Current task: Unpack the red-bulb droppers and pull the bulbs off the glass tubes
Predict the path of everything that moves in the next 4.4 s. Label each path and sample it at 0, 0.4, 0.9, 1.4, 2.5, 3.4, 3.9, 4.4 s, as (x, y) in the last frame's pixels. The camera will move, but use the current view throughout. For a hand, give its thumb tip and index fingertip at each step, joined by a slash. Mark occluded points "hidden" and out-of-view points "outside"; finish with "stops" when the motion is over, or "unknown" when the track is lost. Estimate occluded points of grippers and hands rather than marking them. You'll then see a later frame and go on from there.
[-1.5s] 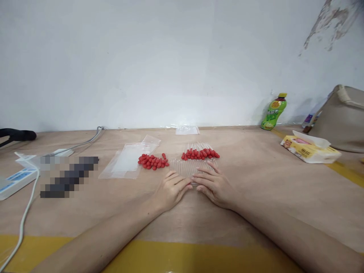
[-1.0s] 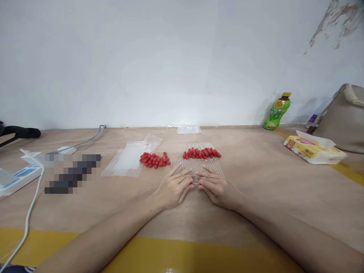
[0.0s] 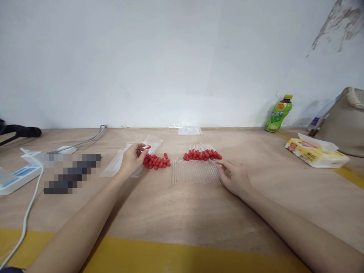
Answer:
clear glass tube: (216, 165) (216, 171) (216, 174) hidden hidden hidden hidden hidden
red rubber bulb: (185, 158) (185, 158) (185, 158) (185, 158) (180, 170) (191, 187) (190, 190) (189, 191)
clear glass tube: hidden hidden hidden hidden (196, 161) (201, 187) (200, 191) (202, 192)
left hand: (147, 150)/(145, 146) (149, 152)/(147, 153) (149, 151)/(149, 151) (186, 157)/(184, 157) (176, 174)/(176, 172) (192, 190)/(194, 186) (192, 192)/(193, 192) (190, 194)/(191, 193)
right hand: (220, 167)/(215, 164) (216, 169)/(210, 166) (208, 174)/(210, 167) (219, 161)/(216, 161) (225, 160)/(221, 156) (199, 189)/(196, 186) (202, 192)/(198, 193) (208, 193)/(202, 192)

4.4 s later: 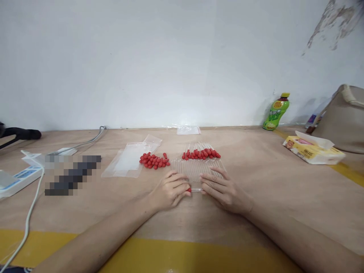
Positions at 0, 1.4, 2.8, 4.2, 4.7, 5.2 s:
red rubber bulb: (188, 190) (151, 155) hidden hidden hidden hidden
clear glass tube: (201, 190) (223, 169) hidden hidden hidden hidden
red rubber bulb: hidden hidden (186, 176) (186, 191) (174, 180) (147, 150)
clear glass tube: hidden hidden (204, 174) (198, 191) (212, 179) (218, 165)
left hand: (190, 193)/(191, 191) (158, 153)/(157, 154) (183, 179)/(184, 179) (188, 191)/(188, 192) (176, 178)/(177, 178) (146, 151)/(148, 145)
right hand: (207, 191)/(201, 191) (224, 163)/(219, 162) (217, 170)/(216, 158) (202, 193)/(197, 192) (214, 181)/(207, 178) (219, 166)/(214, 163)

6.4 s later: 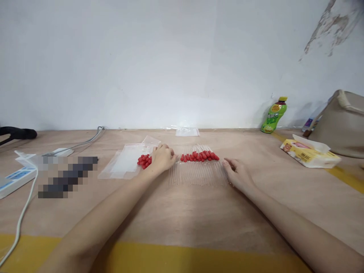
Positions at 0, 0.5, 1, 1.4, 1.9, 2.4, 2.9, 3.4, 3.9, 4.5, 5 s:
red rubber bulb: (182, 159) (183, 159) (175, 170) (184, 178) (189, 186) (188, 189) (167, 169) (152, 154) (151, 158) hidden hidden
clear glass tube: hidden (184, 149) (192, 166) (199, 179) (199, 186) (198, 190) (222, 171) (217, 168) (213, 176) hidden hidden
left hand: (177, 154)/(173, 156) (182, 152)/(177, 157) (175, 172)/(175, 170) (182, 181)/(186, 177) (190, 188)/(192, 183) (189, 190)/(191, 189) (169, 170)/(172, 169) (154, 156)/(153, 153) (158, 156)/(157, 155) (196, 154)/(191, 155) (197, 152)/(193, 154)
right hand: (224, 161)/(222, 160) (219, 161)/(214, 157) (229, 157)/(223, 158) (202, 183)/(198, 177) (198, 187)/(194, 185) (201, 190)/(197, 192) (220, 173)/(215, 169) (218, 167)/(214, 166) (204, 177)/(206, 171) (225, 159)/(222, 165) (223, 160)/(221, 163)

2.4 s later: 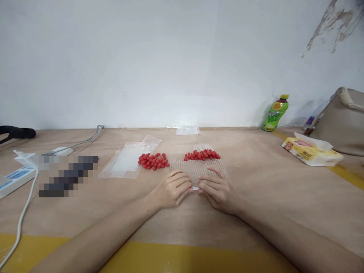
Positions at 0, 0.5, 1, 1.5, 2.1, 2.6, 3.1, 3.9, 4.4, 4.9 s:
red rubber bulb: (189, 188) (168, 167) (153, 153) (152, 156) hidden hidden hidden hidden hidden hidden
clear glass tube: (200, 189) (224, 170) (219, 167) (214, 175) hidden hidden hidden hidden hidden hidden
red rubber bulb: hidden (186, 158) (186, 158) (186, 158) (188, 157) (189, 156) (184, 163) (190, 184) (192, 188) (191, 191)
clear glass tube: hidden hidden hidden hidden hidden hidden (193, 152) (201, 185) (201, 188) (202, 192)
left hand: (191, 189)/(192, 188) (170, 169)/(173, 167) (155, 155)/(154, 152) (159, 155)/(158, 154) (197, 152)/(192, 154) (198, 150)/(194, 153) (183, 166)/(180, 166) (193, 189)/(195, 182) (193, 190)/(197, 188) (192, 193)/(196, 196)
right hand: (203, 189)/(198, 191) (222, 172)/(217, 168) (219, 166)/(216, 164) (206, 176)/(207, 169) (226, 157)/(224, 164) (225, 159)/(222, 162) (227, 157)/(225, 160) (203, 186)/(199, 183) (202, 188)/(199, 189) (204, 192)/(201, 193)

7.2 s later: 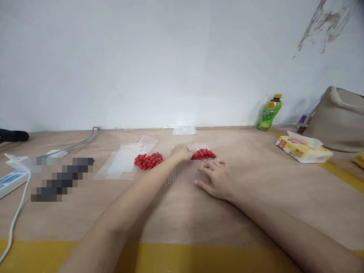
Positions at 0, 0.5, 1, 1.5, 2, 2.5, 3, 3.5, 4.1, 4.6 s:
red rubber bulb: (182, 159) (182, 160) (184, 183) (186, 191) (181, 190) (172, 177) (175, 177) (175, 172) (197, 179) (197, 185)
clear glass tube: hidden (191, 151) (198, 183) (195, 191) (192, 187) (187, 170) (190, 175) (188, 173) (181, 170) (184, 184)
left hand: (196, 152)/(189, 155) (180, 162)/(178, 164) (184, 188)/(185, 182) (188, 194)/(189, 194) (181, 191)/(181, 195) (172, 180)/(174, 183) (175, 180)/(179, 178) (176, 176)/(179, 174) (176, 172)/(162, 151) (186, 188)/(188, 185)
right hand: (197, 181)/(199, 170) (222, 157)/(220, 153) (197, 184)/(193, 184) (196, 191)/(192, 192) (205, 185)/(200, 181) (235, 159)/(239, 156) (229, 159)/(228, 156) (226, 160)/(225, 159) (198, 183)/(194, 182) (195, 189)/(192, 185)

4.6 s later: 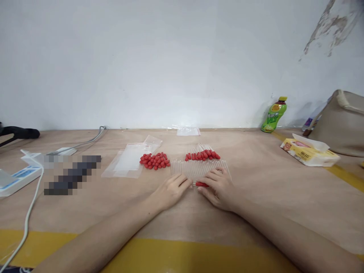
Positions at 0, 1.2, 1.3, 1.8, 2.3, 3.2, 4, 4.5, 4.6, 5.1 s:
red rubber bulb: (201, 184) (234, 158) (241, 157) (234, 164) (230, 166) hidden (230, 165) stops
clear glass tube: (188, 184) (175, 167) (172, 163) (171, 170) (171, 172) hidden hidden hidden hidden hidden
red rubber bulb: hidden hidden hidden hidden hidden (218, 145) (203, 183) (202, 187) (201, 187) (231, 156)
clear glass tube: hidden hidden hidden hidden hidden (207, 144) (191, 181) (192, 187) (192, 187) (172, 164)
left hand: (191, 187)/(192, 184) (170, 170)/(171, 175) (168, 167)/(171, 167) (168, 167)/(173, 165) (169, 168)/(172, 165) (175, 179)/(173, 165) (190, 183)/(192, 180) (191, 188)/(196, 188) (191, 188)/(196, 188) (169, 168)/(174, 163)
right hand: (200, 188)/(197, 184) (231, 160)/(228, 158) (235, 157)/(235, 155) (229, 163)/(230, 165) (232, 160)/(231, 162) (222, 147)/(219, 144) (203, 188)/(200, 180) (203, 188)/(198, 186) (204, 188)/(198, 186) (232, 158)/(228, 154)

